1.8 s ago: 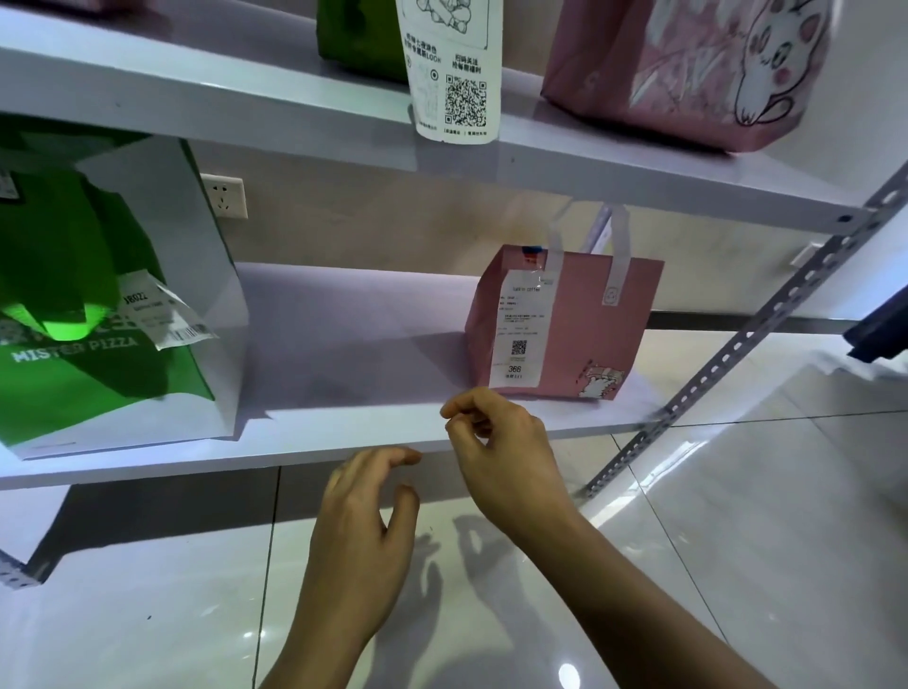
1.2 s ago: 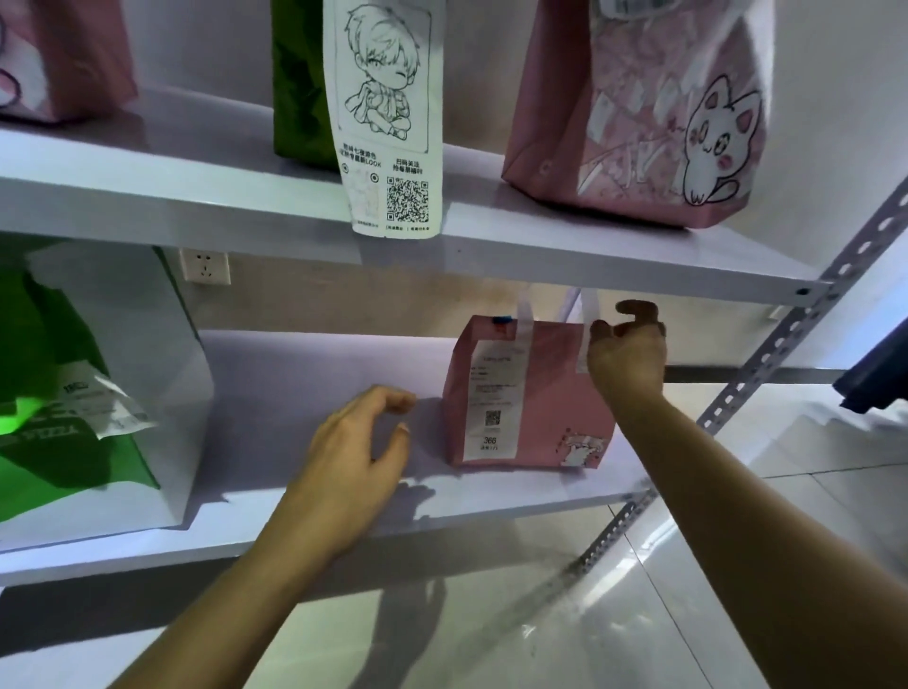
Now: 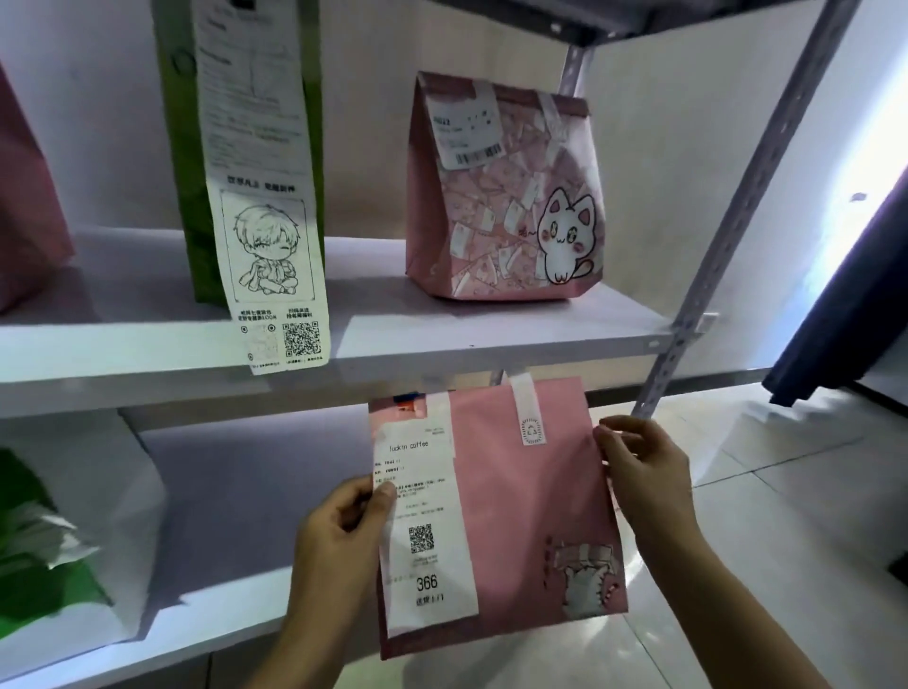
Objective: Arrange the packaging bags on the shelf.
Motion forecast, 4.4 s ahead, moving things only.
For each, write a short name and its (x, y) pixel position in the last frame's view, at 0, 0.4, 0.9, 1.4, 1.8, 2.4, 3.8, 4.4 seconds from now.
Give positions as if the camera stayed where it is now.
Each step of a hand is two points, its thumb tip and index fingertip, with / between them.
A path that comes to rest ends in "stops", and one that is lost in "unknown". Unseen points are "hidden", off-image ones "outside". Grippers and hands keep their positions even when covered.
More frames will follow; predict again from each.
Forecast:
plain pink bag with long receipt: (497, 511) (453, 524) (411, 538) (358, 564) (349, 576) (314, 598) (358, 631) (541, 583)
pink patterned bag with white cat: (506, 192) (505, 199) (521, 204) (627, 252) (672, 473) (599, 564) (369, 438) (369, 438)
left hand: (387, 489)/(396, 491) (340, 494)/(343, 497) (300, 522)/(308, 519) (239, 553)/(249, 546) (235, 575)/(246, 567) (189, 591)/(200, 587) (223, 623)/(237, 614) (405, 544)/(420, 539)
right hand: (600, 417)/(602, 412) (600, 222)/(623, 220) (586, 245)/(597, 244) (708, 342)/(707, 321) (765, 576)/(752, 545) (669, 614)/(667, 599) (487, 506)/(476, 496) (697, 592)/(674, 562)

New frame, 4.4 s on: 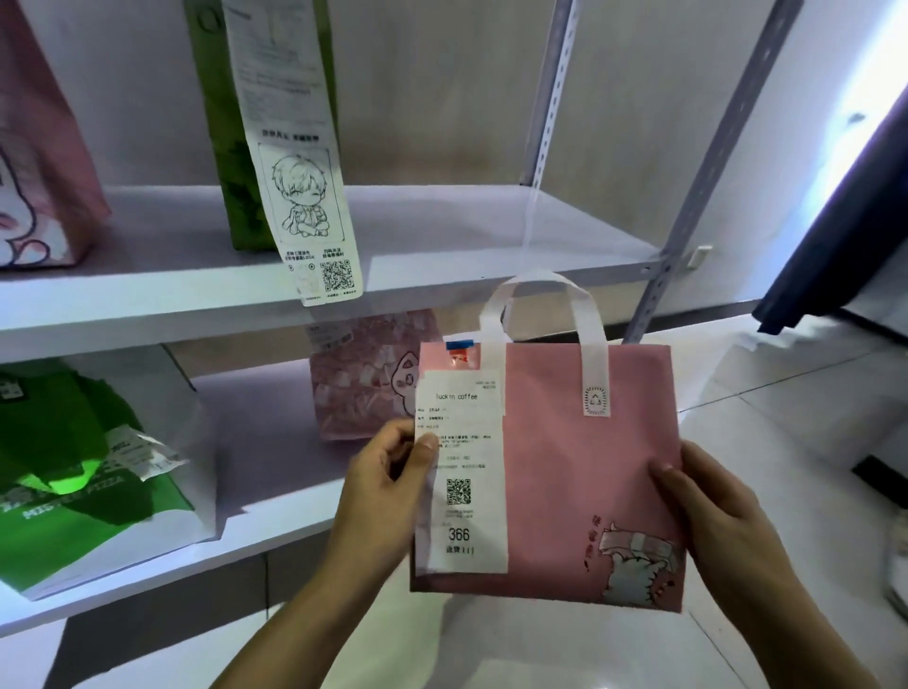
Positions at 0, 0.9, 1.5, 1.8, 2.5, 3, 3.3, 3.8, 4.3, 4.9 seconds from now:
plain pink bag with long receipt: (546, 473) (531, 208) (515, 186) (516, 185) (516, 169) stops
pink patterned bag with white cat: (369, 376) (369, 376) (369, 376) (369, 376) (369, 376) (369, 376) (382, 369) (387, 369) (379, 386) (384, 395)
left hand: (440, 434)/(452, 427) (476, 184)/(472, 131) (476, 224)/(463, 172) (474, 223)/(466, 180) (447, 337)/(470, 306) (379, 408)/(390, 382) (365, 410)/(369, 383) (353, 405)/(329, 371) (345, 448)/(334, 425) (322, 470)/(328, 450)
right hand: (667, 453)/(651, 432) (651, 171)/(659, 153) (612, 221)/(622, 198) (606, 216)/(614, 196) (590, 290)/(584, 277) (482, 361)/(476, 351) (407, 379)/(407, 347) (415, 447)/(412, 422) (424, 409)/(425, 414) (442, 431)/(430, 428)

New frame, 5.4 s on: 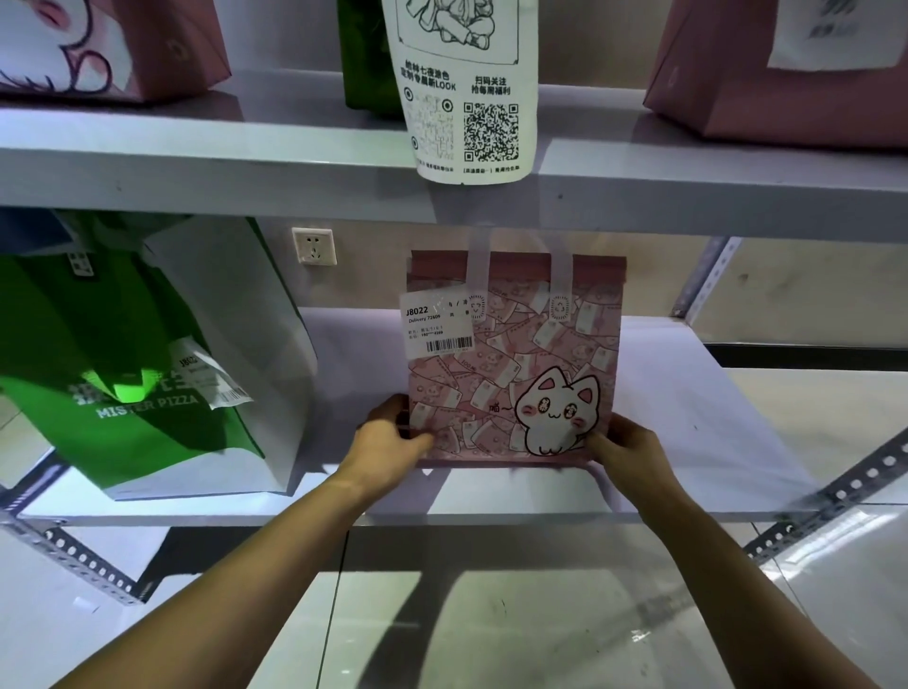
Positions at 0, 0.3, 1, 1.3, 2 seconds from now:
left hand: (436, 433)/(434, 406) (438, 433)/(432, 403) (421, 455)/(399, 422) (278, 505)/(289, 488) (108, 482)/(114, 459)
right hand: (577, 427)/(577, 419) (572, 425)/(580, 409) (584, 445)/(620, 425) (478, 492)/(476, 476) (233, 518)/(267, 443)

